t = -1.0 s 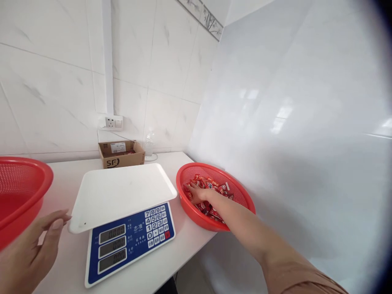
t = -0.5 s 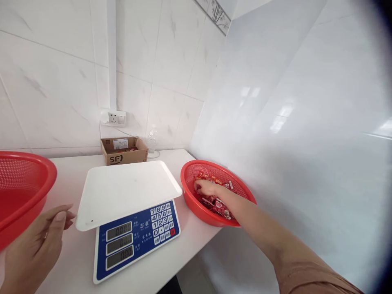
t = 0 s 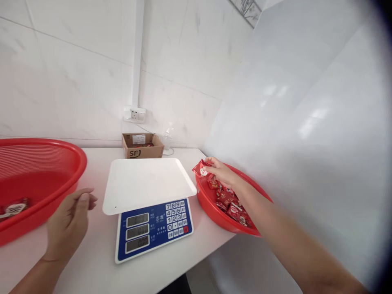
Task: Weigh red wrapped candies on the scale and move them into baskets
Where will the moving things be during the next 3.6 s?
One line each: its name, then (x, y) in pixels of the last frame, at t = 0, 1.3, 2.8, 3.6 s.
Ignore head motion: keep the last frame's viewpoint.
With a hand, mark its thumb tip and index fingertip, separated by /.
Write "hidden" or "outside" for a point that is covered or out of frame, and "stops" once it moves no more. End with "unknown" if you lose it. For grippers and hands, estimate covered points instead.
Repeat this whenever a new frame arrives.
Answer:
red candy with round white label: (202, 169) (145, 186) stops
large red candy packet with white logo: hidden hidden (181, 188) (193, 189)
right hand: (203, 168)/(204, 164) (221, 209)/(218, 195) (166, 183)/(161, 170) (181, 179)/(178, 173)

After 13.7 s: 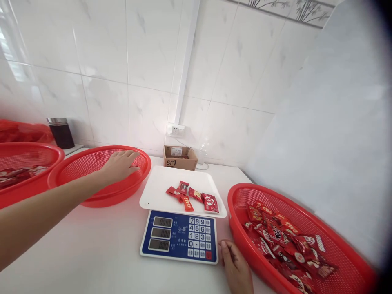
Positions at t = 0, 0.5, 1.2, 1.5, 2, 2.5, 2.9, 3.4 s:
large red candy packet with white logo: (210, 203) (210, 203) (210, 203) (210, 203) (210, 203) (203, 187) (168, 160) hidden
red candy with gold lettering: (157, 190) (113, 188) (113, 188) (113, 188) (113, 188) (113, 188) hidden hidden
left hand: (140, 163)/(142, 156) (203, 203)/(200, 185) (155, 159)/(154, 161) (140, 168)/(138, 171) (212, 200)/(206, 183) (208, 193)/(203, 185) (174, 164)/(168, 158) (156, 175)/(159, 167)

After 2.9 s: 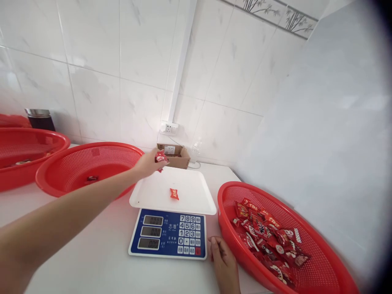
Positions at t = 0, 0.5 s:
left hand: (167, 162)/(161, 156) (148, 173)/(151, 165)

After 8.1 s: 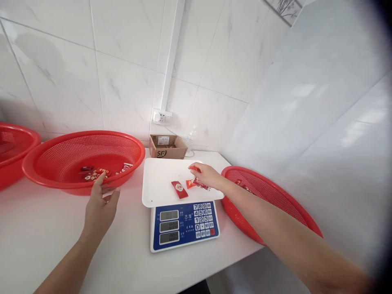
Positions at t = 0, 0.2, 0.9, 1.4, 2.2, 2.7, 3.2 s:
maroon candy with white lettering: (201, 183) (202, 183) (192, 179) (186, 177) stops
bright red candy with yellow lettering: (194, 168) (195, 168) (192, 168) (197, 171) (193, 180) (190, 187) (190, 187)
left hand: (120, 188)/(104, 173) (122, 188)/(107, 173) (122, 188)/(111, 176) (125, 189)/(113, 176) (128, 191)/(119, 177) (126, 192)/(119, 178) (127, 192)/(122, 180)
right hand: (191, 170)/(189, 171) (192, 170)/(190, 170) (190, 170)/(187, 170) (193, 173)/(189, 171) (192, 179)/(184, 174) (240, 185)/(232, 182) unknown

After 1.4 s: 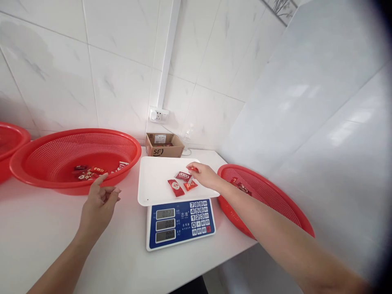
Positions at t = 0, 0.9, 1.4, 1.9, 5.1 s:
bright red candy with yellow lettering: (193, 169) (189, 179) (186, 185) (186, 185) hidden
left hand: (120, 188)/(108, 175) (123, 190)/(114, 176) (121, 191)/(113, 177) (122, 191)/(117, 179) unknown
right hand: (190, 171)/(186, 169) (189, 177)/(180, 173) (235, 183)/(228, 179) unknown

